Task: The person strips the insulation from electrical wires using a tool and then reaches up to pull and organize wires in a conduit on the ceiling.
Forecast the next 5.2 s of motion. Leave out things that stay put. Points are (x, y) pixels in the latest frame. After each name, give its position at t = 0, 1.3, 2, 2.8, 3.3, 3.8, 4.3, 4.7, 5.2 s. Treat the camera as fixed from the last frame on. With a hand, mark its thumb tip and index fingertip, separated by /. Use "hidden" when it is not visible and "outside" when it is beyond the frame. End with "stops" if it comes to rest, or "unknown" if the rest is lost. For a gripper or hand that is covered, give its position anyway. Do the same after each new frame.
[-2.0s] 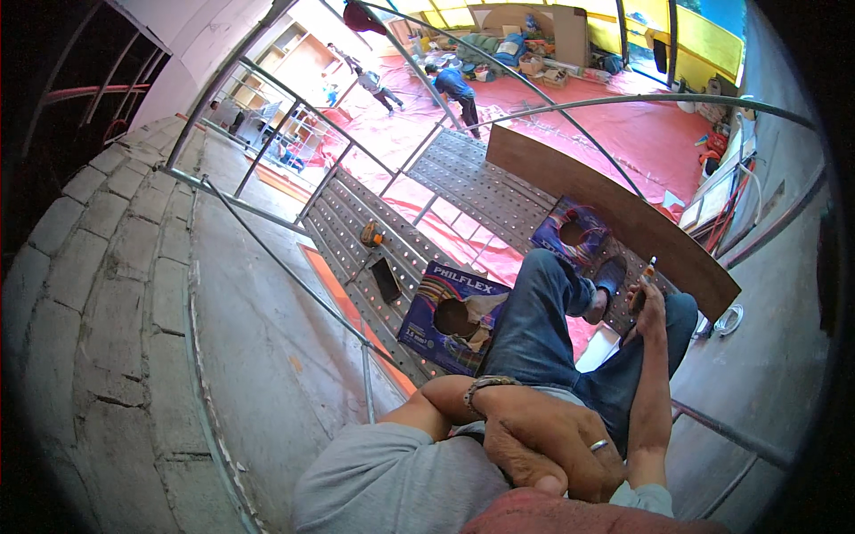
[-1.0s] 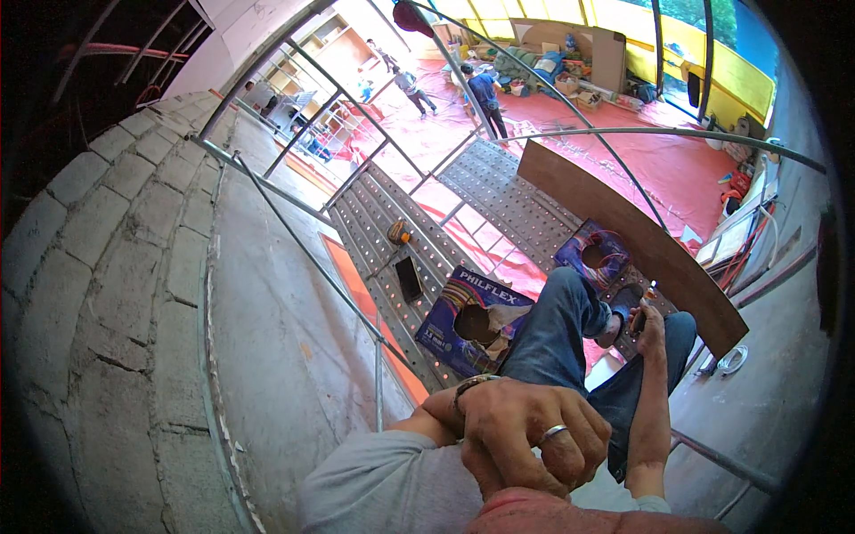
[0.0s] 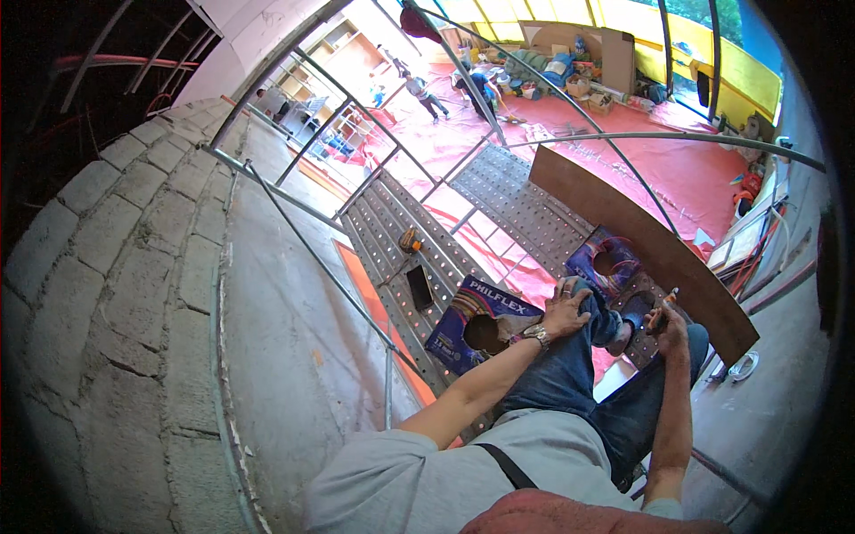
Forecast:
orange-handled pliers: (665, 306) (677, 281) (664, 284) (660, 289) stops
right hand: (666, 302)/(660, 304) (669, 281)/(666, 285) (661, 286)/(658, 290) (661, 287)/(656, 307) (661, 289)/(656, 307) (658, 289)/(654, 307) stops

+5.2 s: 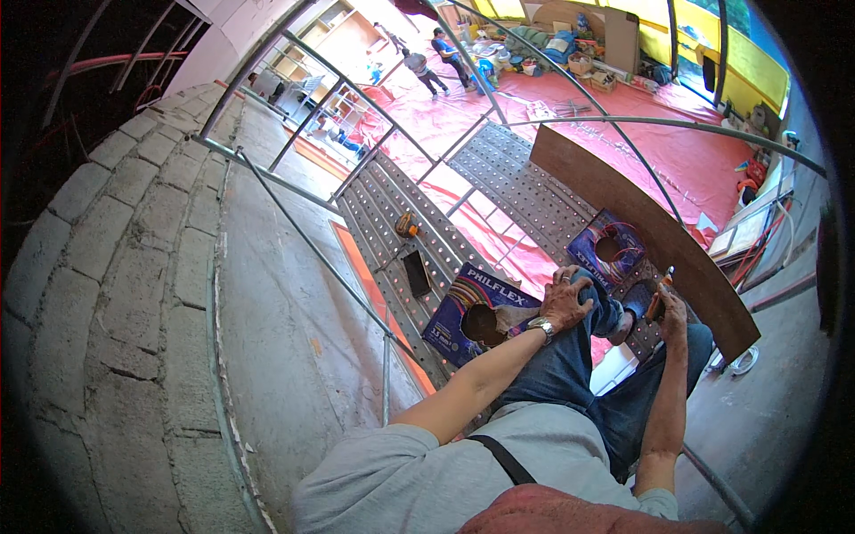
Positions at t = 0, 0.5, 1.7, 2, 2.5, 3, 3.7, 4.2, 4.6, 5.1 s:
right hand: (662, 286)/(657, 295) (664, 285)/(659, 295) (667, 282)/(660, 289) (667, 283)/(660, 290) (668, 281)/(662, 289) (663, 274)/(656, 280) stops

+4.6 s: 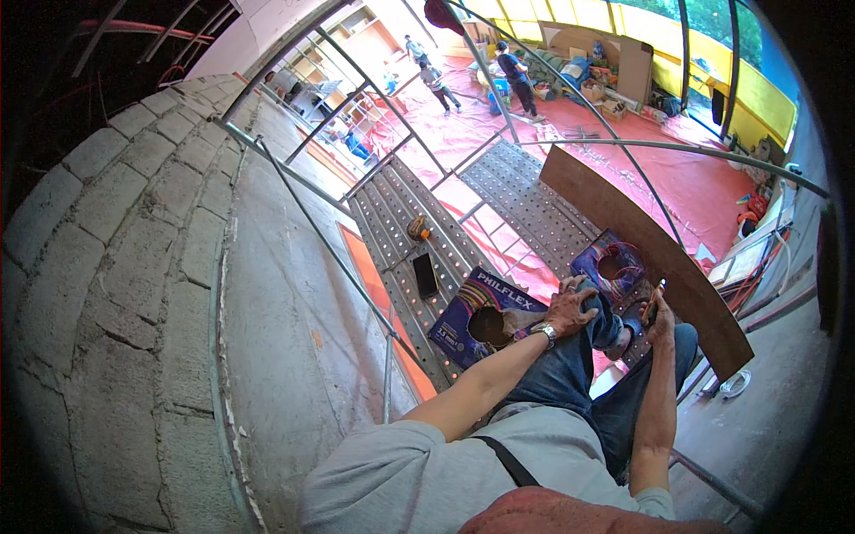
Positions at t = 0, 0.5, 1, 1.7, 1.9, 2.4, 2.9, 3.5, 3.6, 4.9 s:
orange-handled pliers: (656, 296) (656, 294) (655, 292) (654, 291) (655, 290) (656, 292) (641, 287) (657, 293) (657, 295) (653, 301)
left hand: (596, 314)/(596, 291) (596, 313)/(595, 290) (594, 313)/(594, 289) (589, 311)/(589, 286) (591, 313)/(590, 286) (588, 314)/(590, 283) (573, 315)/(576, 282) (585, 319)/(594, 290) (588, 317)/(593, 288) (587, 323)/(591, 296)
right hand: (660, 289)/(652, 294) (658, 289)/(651, 295) (655, 287)/(649, 296) (653, 286)/(649, 296) (653, 284)/(649, 296) (654, 287)/(650, 297) (635, 283)/(635, 291) (654, 288)/(650, 296) (655, 290)/(651, 298) (651, 298)/(648, 307)

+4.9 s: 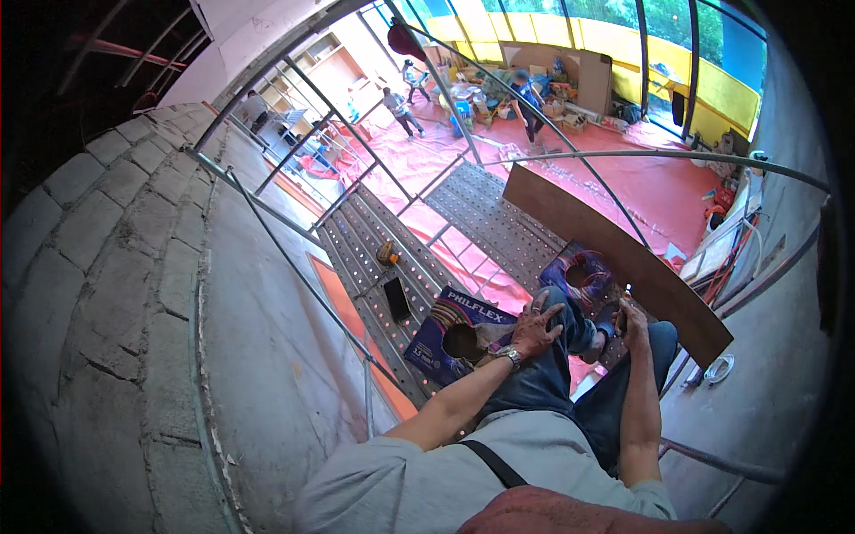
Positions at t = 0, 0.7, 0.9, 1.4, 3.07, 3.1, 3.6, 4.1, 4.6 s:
left hand: (560, 330)/(562, 304) (560, 329)/(561, 303) (560, 329)/(562, 303) (560, 329)/(561, 304) outside outside (540, 531)/outside (549, 529)/outside (570, 505)/outside

